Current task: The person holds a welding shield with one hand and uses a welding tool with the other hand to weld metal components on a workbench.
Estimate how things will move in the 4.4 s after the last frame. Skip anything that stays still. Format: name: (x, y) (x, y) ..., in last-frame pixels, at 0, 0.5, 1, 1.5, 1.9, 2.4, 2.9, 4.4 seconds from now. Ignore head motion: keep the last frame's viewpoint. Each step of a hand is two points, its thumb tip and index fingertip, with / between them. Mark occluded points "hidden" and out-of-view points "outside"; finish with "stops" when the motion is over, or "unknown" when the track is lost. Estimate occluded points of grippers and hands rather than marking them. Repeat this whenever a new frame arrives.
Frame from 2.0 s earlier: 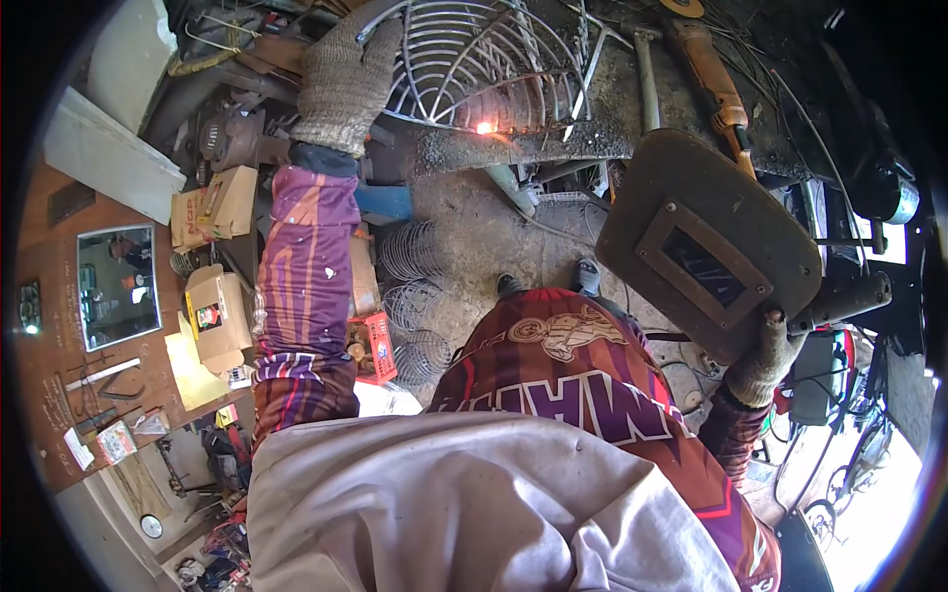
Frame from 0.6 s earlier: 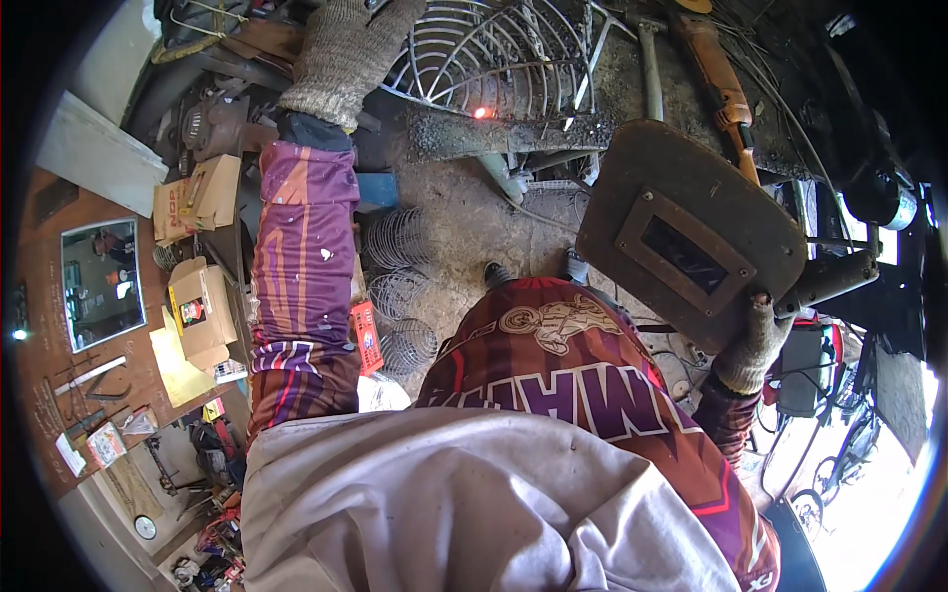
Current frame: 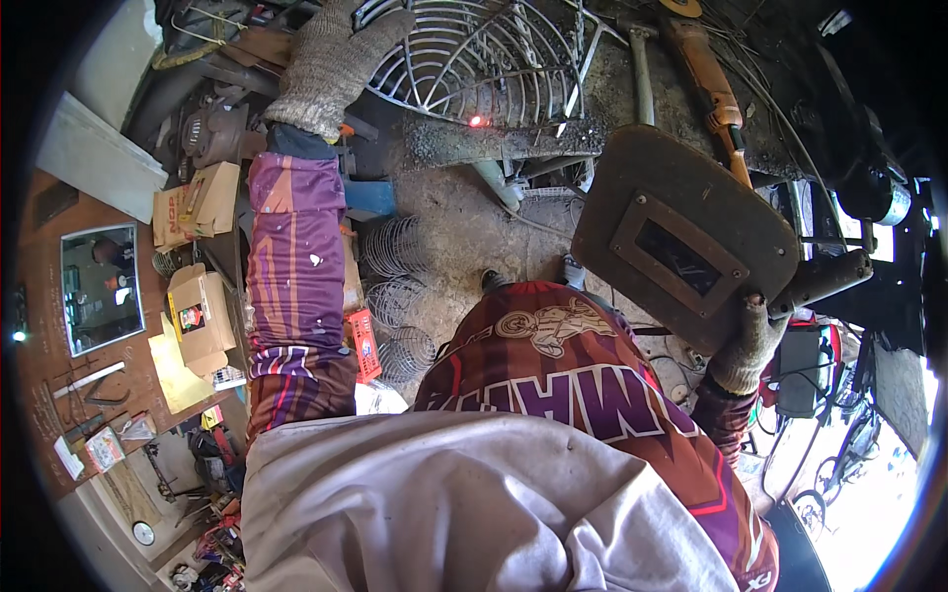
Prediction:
handheld welding shield: (684, 240) (680, 240) (686, 244) (679, 237) (674, 242) (630, 270) (403, 271) (481, 209)
welding electrode holder with rod: (822, 278) (818, 277) (819, 285) (817, 270) (814, 270) (794, 275) (687, 293) hidden
curved metal wire basket: (468, 56) (460, 54) (502, 50) (509, 57) (498, 76) stops
left hand: (415, 10)/outside outside outside (458, 24)/outside (473, 139)/(404, 74) (548, 313)/(554, 275) (366, 341)/(363, 311) (384, 295)/(370, 263)
right hand: (755, 294)/(775, 267) (754, 293)/(773, 265) (754, 296)/(773, 272) (751, 288)/(769, 261) (745, 293)/(764, 261) (725, 311)/(747, 262) (654, 324)/(665, 273) (632, 238)/(630, 202)

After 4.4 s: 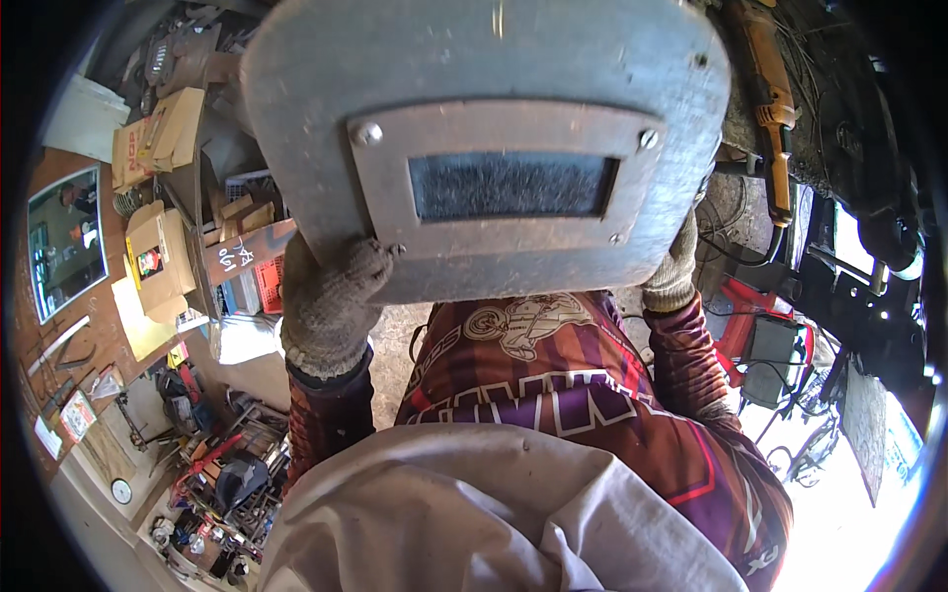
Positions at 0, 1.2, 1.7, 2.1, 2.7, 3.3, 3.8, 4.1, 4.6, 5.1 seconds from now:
handheld welding shield: (492, 151) (473, 106) (500, 112) (503, 117) (506, 118) (440, 116) (195, 162) (222, 156) (285, 145) (446, 113)
welding electrode holder with rod: hidden hidden hidden hidden hidden (709, 190) (697, 184) (678, 171) (661, 155) hidden
left hand: (358, 251)/(343, 207) (273, 252)/(283, 188) (282, 244)/(304, 182) (280, 238)/(305, 182) (275, 236)/(302, 177) (303, 232)/(279, 218) (134, 320)/(140, 269) (171, 331)/(157, 264) (201, 320)/(192, 239) (260, 270)/(254, 220)
right hand: (658, 214)/(657, 171) (650, 217)/(661, 173) (649, 227)/(666, 171) (651, 225)/(662, 170) (651, 217)/(655, 179) (674, 233)/(670, 186) (665, 223)/(660, 179) (652, 215)/(646, 169) (629, 197)/(630, 160) (639, 193)/(646, 150)

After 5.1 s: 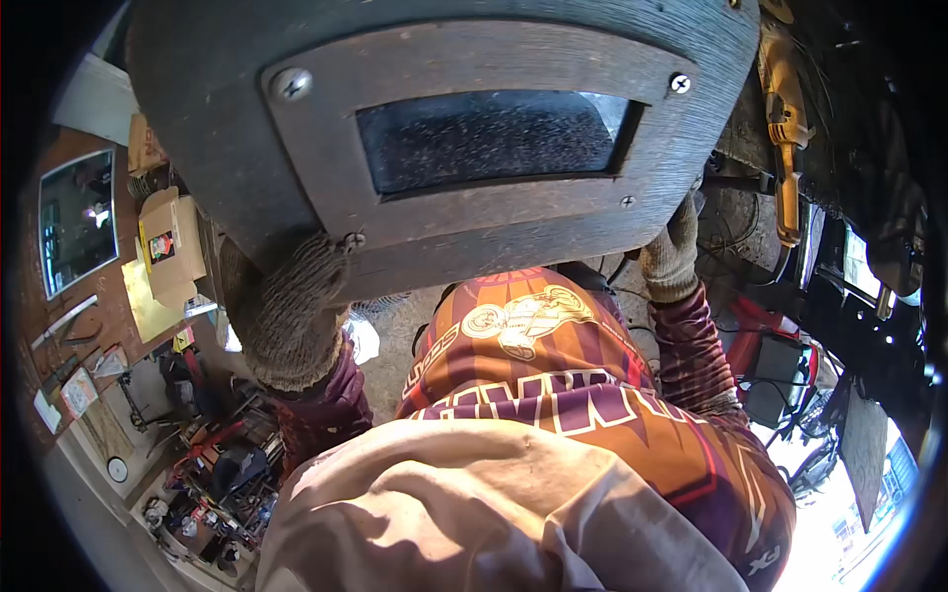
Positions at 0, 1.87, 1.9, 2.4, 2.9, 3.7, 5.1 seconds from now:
handheld welding shield: (462, 121) (289, 129) (260, 123) (208, 145) (387, 207) (591, 323) (645, 226)
welding electrode holder with rod: hidden (734, 224) (741, 230) (782, 279) (833, 341) outside (854, 528)
left hand: (273, 266)/(269, 217) (189, 288)/(183, 289) (177, 297)/(177, 293) (154, 322)/(143, 250) (315, 302)/(309, 246) (489, 316)/(529, 279) (562, 244)/(584, 207)
right hand: (649, 209)/(659, 166) (699, 254)/(691, 204) (704, 260)/(697, 207) (731, 288)/(723, 225) (765, 302)/(775, 237) (668, 423)/(744, 370) (804, 412)/(813, 418)

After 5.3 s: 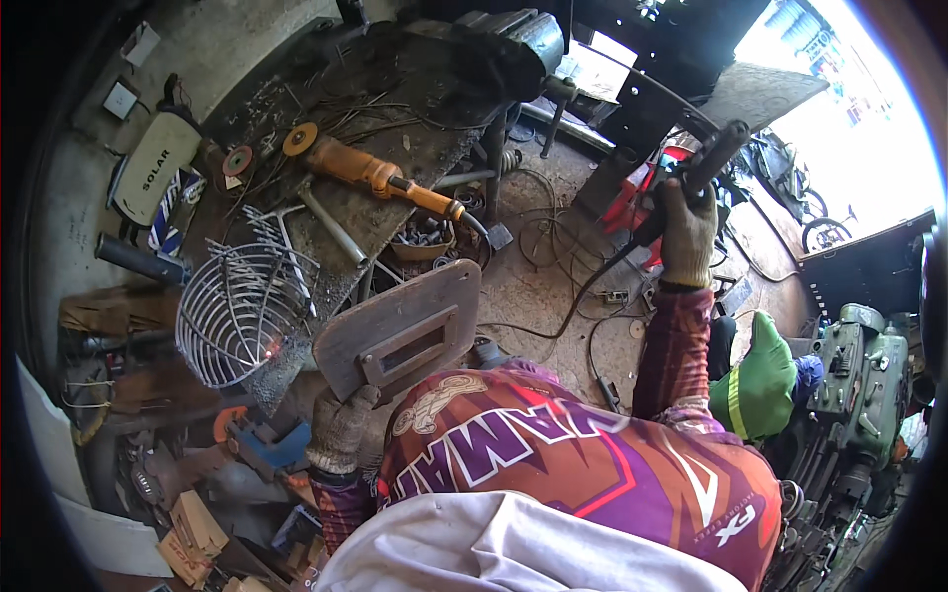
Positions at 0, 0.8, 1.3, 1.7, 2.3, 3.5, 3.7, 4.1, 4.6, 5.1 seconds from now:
handheld welding shield: (400, 332) (387, 337) (372, 311) (329, 371) (154, 401) (167, 274) (171, 271) (142, 311) stops
welding electrode holder with rod: (699, 170) (607, 56) (560, 70) (508, 102) stops
slim metal chipping hammer: (293, 259) (293, 259) (293, 259) (293, 259) (293, 259) (293, 259) (293, 259) (293, 259) (293, 259) (269, 227)
left hand: (371, 389)/(362, 364) (366, 403)/(362, 388) (358, 379)/(350, 362) (331, 430)/(325, 418) (179, 437)/(174, 429) (191, 288)/(190, 284) (187, 291)/(181, 291) (150, 337)/(149, 313) (224, 381)/(163, 321) (216, 348)/(188, 316)
right hand: (670, 181)/(678, 173) (617, 55)/(596, 50) (592, 71)/(578, 72) (603, 106)/(601, 102) (359, 259)/(356, 230) (395, 352)/(400, 334) (380, 310)/(384, 295) (307, 215)/(317, 217) (310, 235)/(308, 235) (259, 160)/(261, 143)

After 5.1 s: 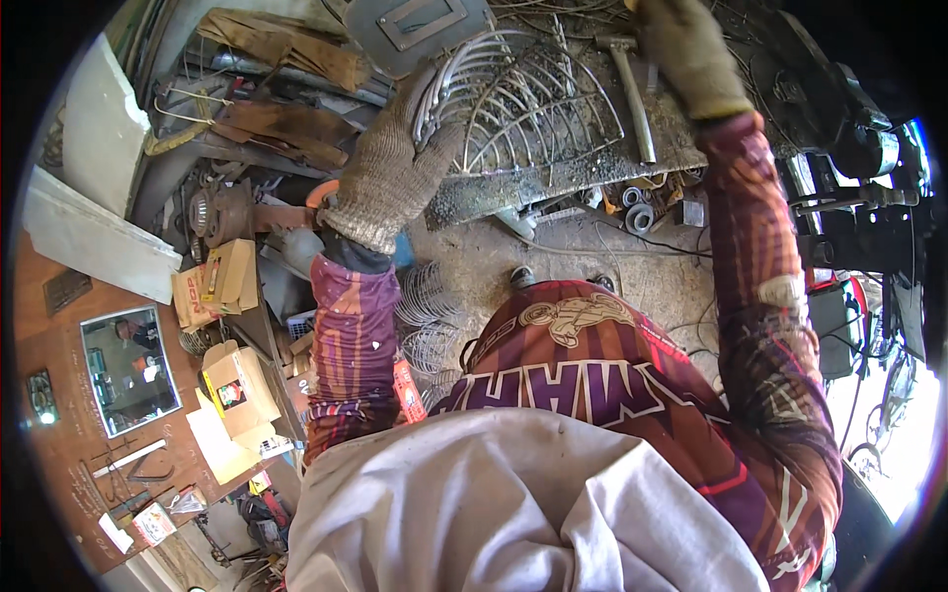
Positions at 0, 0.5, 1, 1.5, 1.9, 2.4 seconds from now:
curved metal wire basket: (511, 107) (511, 107) (511, 107) (518, 110) (488, 99) (515, 130)
slim metal chipping hammer: (652, 71) (669, 256) (659, 253) (662, 260) (676, 255) (646, 249)
left hand: (462, 128)/(442, 68) (481, 135)/(450, 54) (424, 89)/(454, 31) (531, 49)/(540, 38) (477, 50)/(486, 39) (510, 201)/(509, 175)
right hand: outside (658, 278)/(662, 254) (653, 280)/(648, 267) (658, 286)/(651, 275) (670, 281)/(664, 265) (646, 275)/(638, 263)

